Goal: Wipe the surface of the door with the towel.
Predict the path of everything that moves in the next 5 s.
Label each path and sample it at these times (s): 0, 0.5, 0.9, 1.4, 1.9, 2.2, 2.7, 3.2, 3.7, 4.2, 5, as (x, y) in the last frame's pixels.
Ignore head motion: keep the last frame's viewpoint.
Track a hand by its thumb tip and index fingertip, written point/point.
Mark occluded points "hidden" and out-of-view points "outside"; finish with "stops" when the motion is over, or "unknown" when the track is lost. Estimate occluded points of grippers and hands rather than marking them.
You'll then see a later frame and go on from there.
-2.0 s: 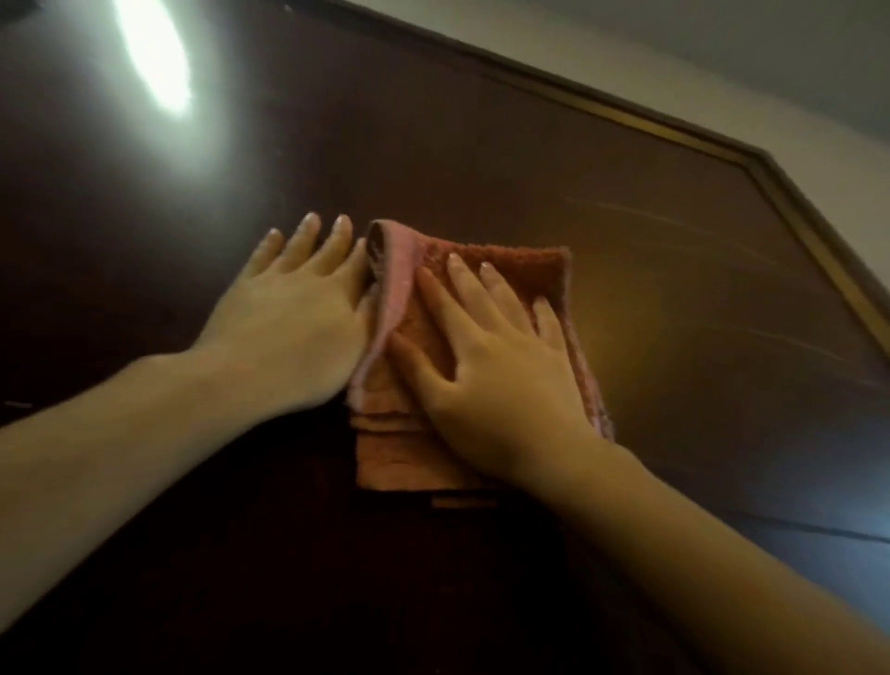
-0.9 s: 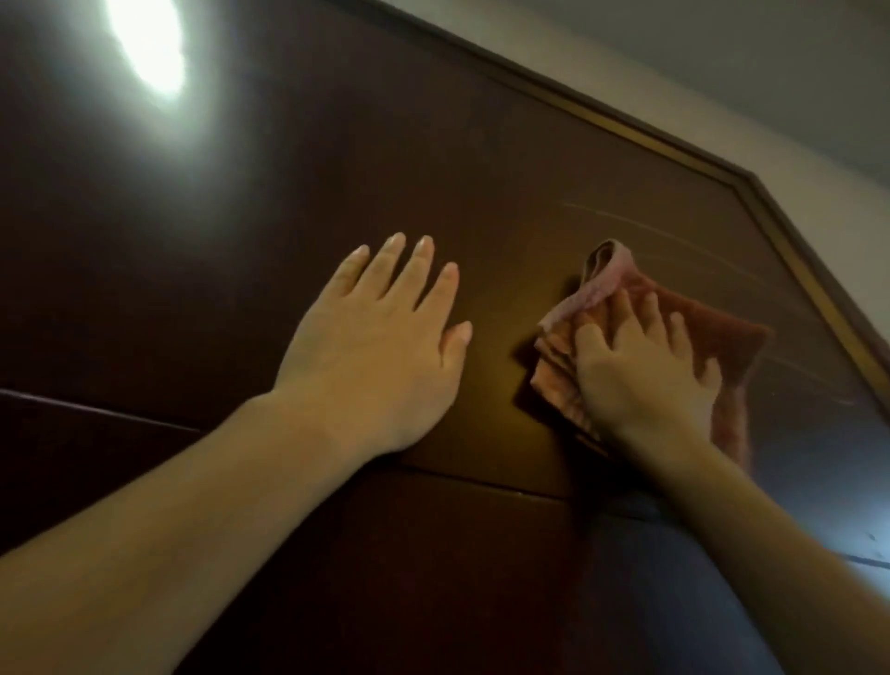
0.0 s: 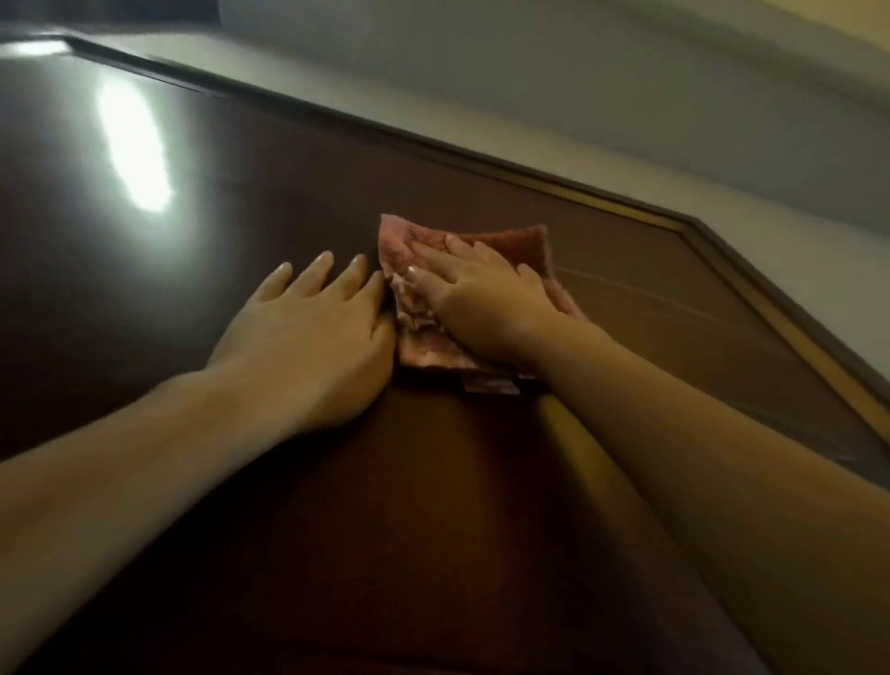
pink towel: (473, 299) (552, 270) (500, 291) (714, 331) (772, 376) (809, 433) (633, 455) (709, 430) (798, 614) outside outside
left hand: (389, 304)/(395, 250) (391, 297)/(388, 245) (425, 316)/(416, 270) (488, 340)/(476, 282) (483, 336)/(449, 289) (513, 346)/(480, 293) (524, 375)/(495, 314) (505, 387)/(479, 319) (534, 507)/(498, 403) (563, 621)/(509, 472) (583, 674)/(512, 502)
right hand: (409, 271)/(406, 238) (492, 242)/(494, 234) (444, 253)/(452, 231) (677, 286)/(665, 269) (720, 337)/(725, 316) (744, 388)/(733, 354) (542, 414)/(534, 335) (634, 401)/(631, 346) (685, 563)/(670, 453) outside/(666, 524) outside/(760, 556)

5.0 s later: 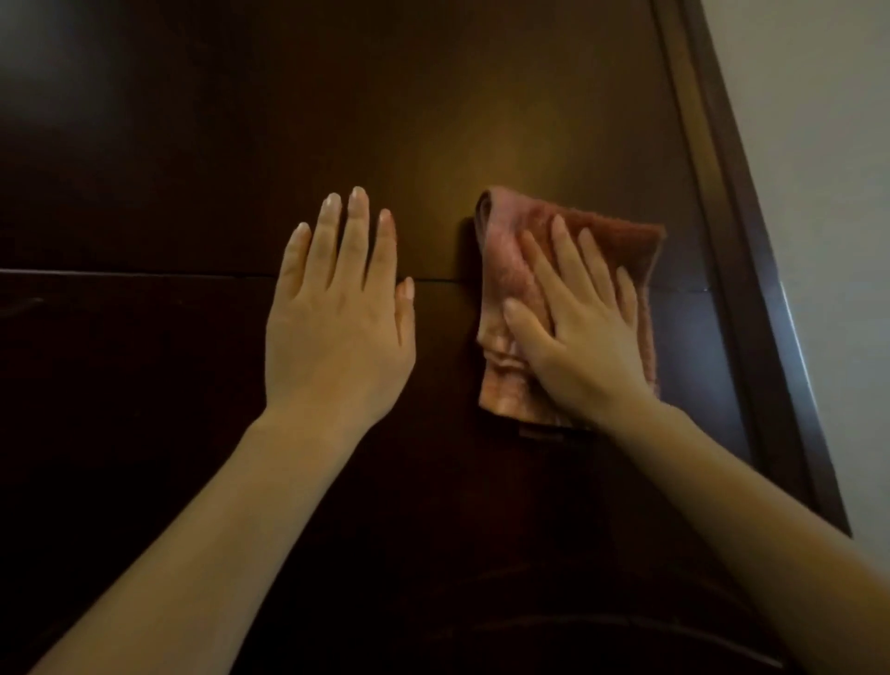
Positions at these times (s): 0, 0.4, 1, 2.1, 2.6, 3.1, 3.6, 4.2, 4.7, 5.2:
pink towel: (567, 313) (624, 334) (631, 433) (496, 336) (368, 530) (357, 509) (465, 351) (494, 493) (693, 544) (675, 613)
left hand: (408, 273)/(377, 198) (408, 305)/(379, 234) (407, 354)/(378, 278) (222, 358)/(213, 272) (158, 372)/(151, 284) (153, 376)/(151, 284) (149, 378)/(141, 282) (140, 381)/(135, 288) (432, 493)/(413, 402) (428, 503)/(410, 408)
right hand: (505, 298)/(526, 216) (574, 327)/(597, 255) (572, 380)/(635, 337) (412, 316)/(440, 234) (285, 586)/(261, 458) (239, 527)/(285, 402) (375, 347)/(398, 257) (421, 481)/(455, 381) (647, 531)/(681, 454) (631, 592)/(690, 503)

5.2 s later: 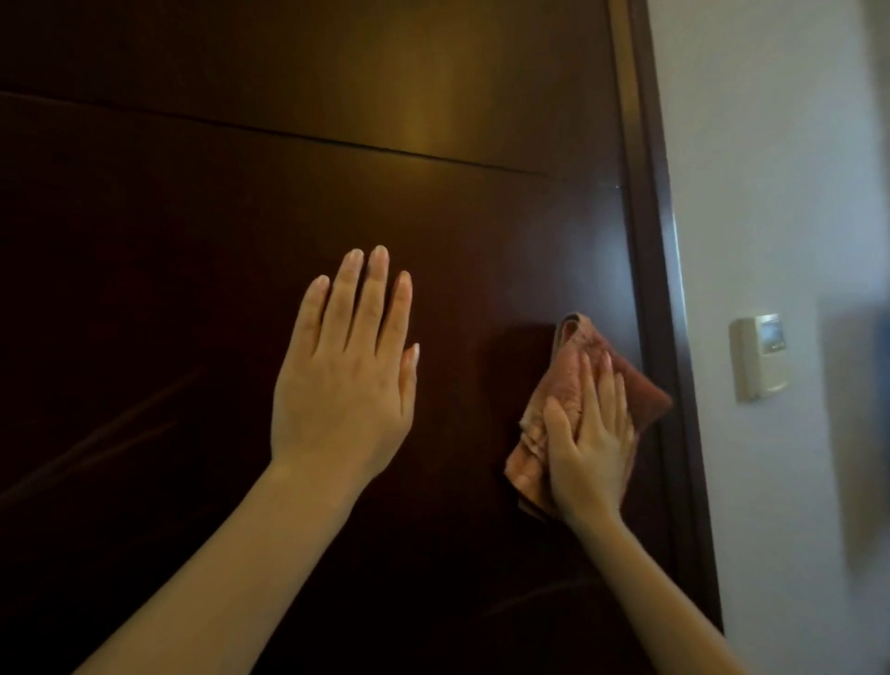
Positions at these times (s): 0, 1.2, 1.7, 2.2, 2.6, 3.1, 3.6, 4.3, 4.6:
pink towel: (584, 418) (170, 232) (102, 343) outside outside outside outside outside hidden
left hand: (411, 343)/(390, 270) outside outside outside outside outside outside unknown
right hand: (557, 405)/(597, 348) (1, 234)/(45, 119) outside outside outside outside outside unknown

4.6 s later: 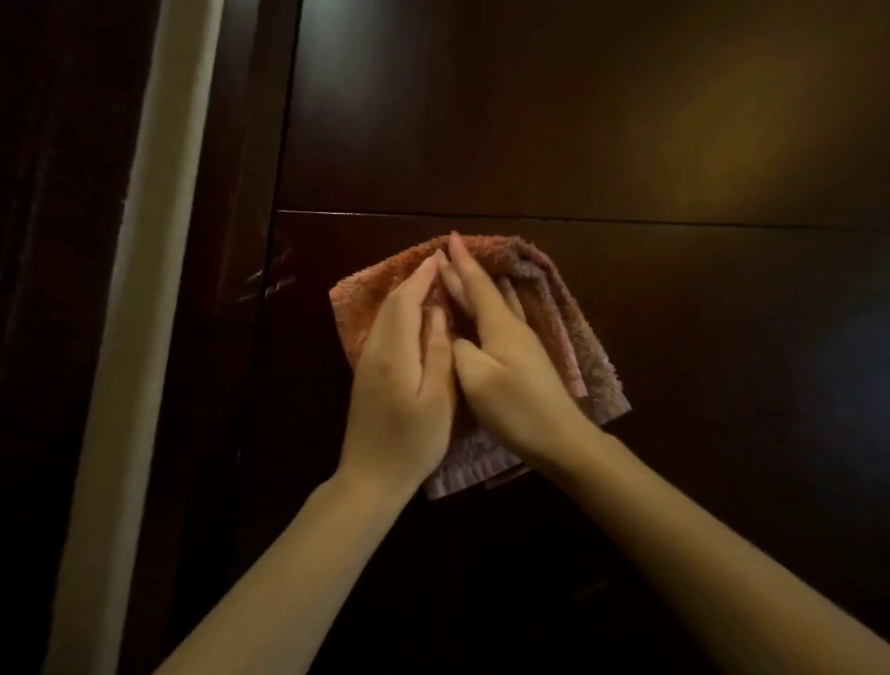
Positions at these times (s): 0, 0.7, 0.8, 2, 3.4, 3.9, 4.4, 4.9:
pink towel: (473, 355) (341, 343) (337, 364) (481, 568) outside outside outside outside
left hand: (437, 304)/(435, 256) (387, 321)/(340, 254) (385, 343)/(346, 274) (531, 542)/(524, 465) (492, 674)/(436, 607) outside outside/(502, 633) outside
right hand: (443, 321)/(433, 226) (544, 307)/(570, 236) (542, 309)/(569, 239) (570, 357)/(569, 274) (619, 450)/(616, 361) (618, 453)/(617, 364) (623, 443)/(617, 362) (606, 487)/(596, 396)

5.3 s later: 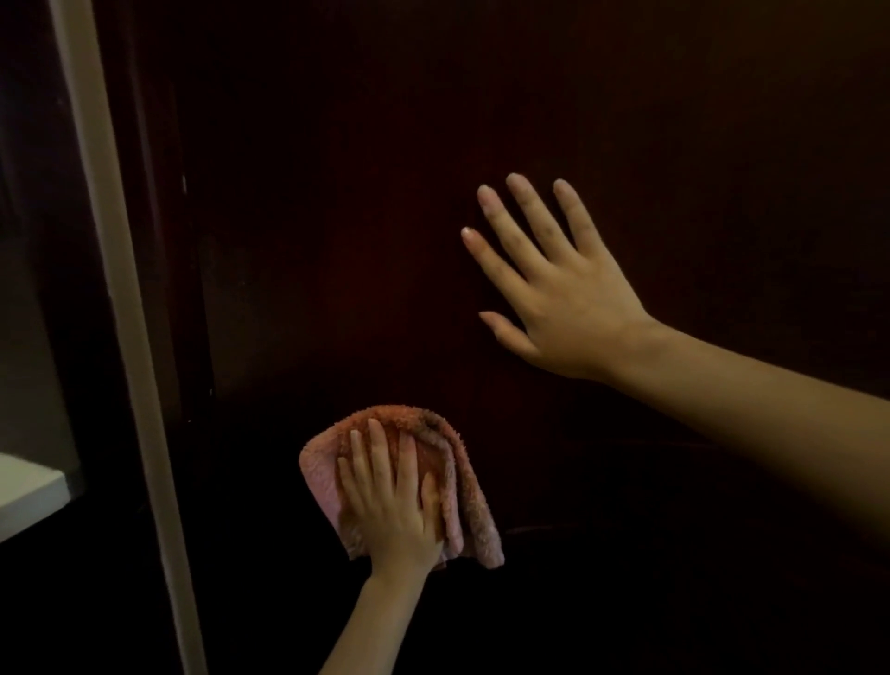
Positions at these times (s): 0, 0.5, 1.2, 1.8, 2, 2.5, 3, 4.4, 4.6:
pink towel: (399, 484) (407, 405) (421, 506) (504, 503) (454, 437) (530, 473) (522, 478) (642, 465) (661, 465)
left hand: (425, 466)/(398, 425) (433, 375)/(403, 338) (483, 513)/(421, 435) (536, 518)/(564, 471) (502, 431)/(504, 378) (584, 475)/(587, 415) (450, 364)/(480, 331) (481, 351)/(499, 284) (482, 348)/(498, 282)
right hand: (485, 307)/(471, 219) (480, 351)/(467, 266) (480, 339)/(466, 265) (512, 335)/(483, 273) (554, 324)/(526, 260) (634, 357)/(621, 290) (481, 463)/(534, 407) (593, 421)/(678, 372) (593, 439)/(639, 369)

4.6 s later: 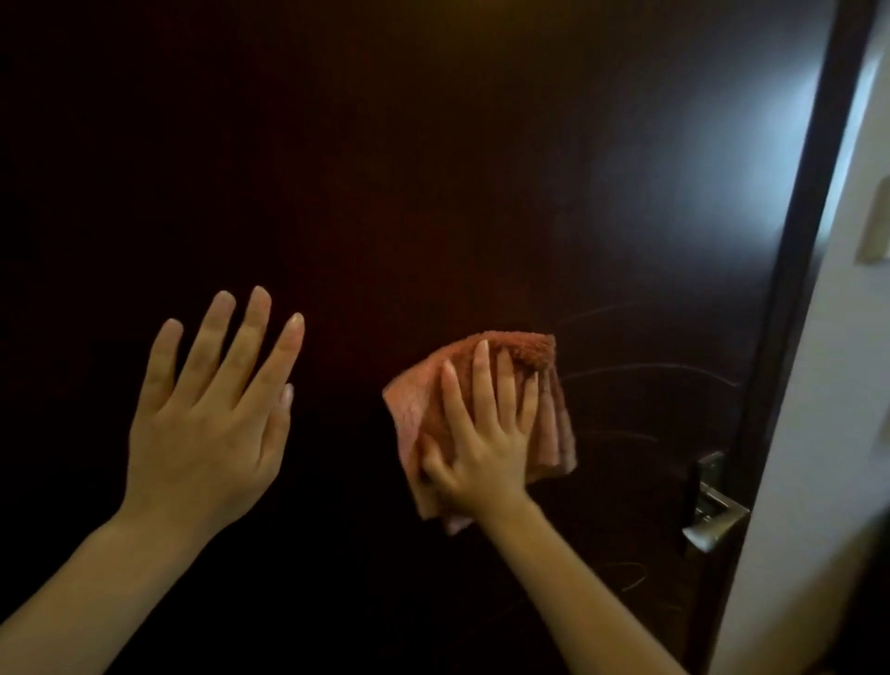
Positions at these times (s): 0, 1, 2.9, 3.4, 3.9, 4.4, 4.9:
pink towel: (483, 425) (569, 368) hidden hidden (575, 447) (595, 432) (573, 435)
left hand: (288, 381)/(284, 301) (415, 325)/(414, 258) (512, 349)/(517, 290) (521, 348)/(522, 287) (517, 351)/(519, 291) (438, 410)/(463, 358) (426, 412)/(450, 358)
right hand: (423, 425)/(443, 349) (527, 376)/(518, 326) unknown

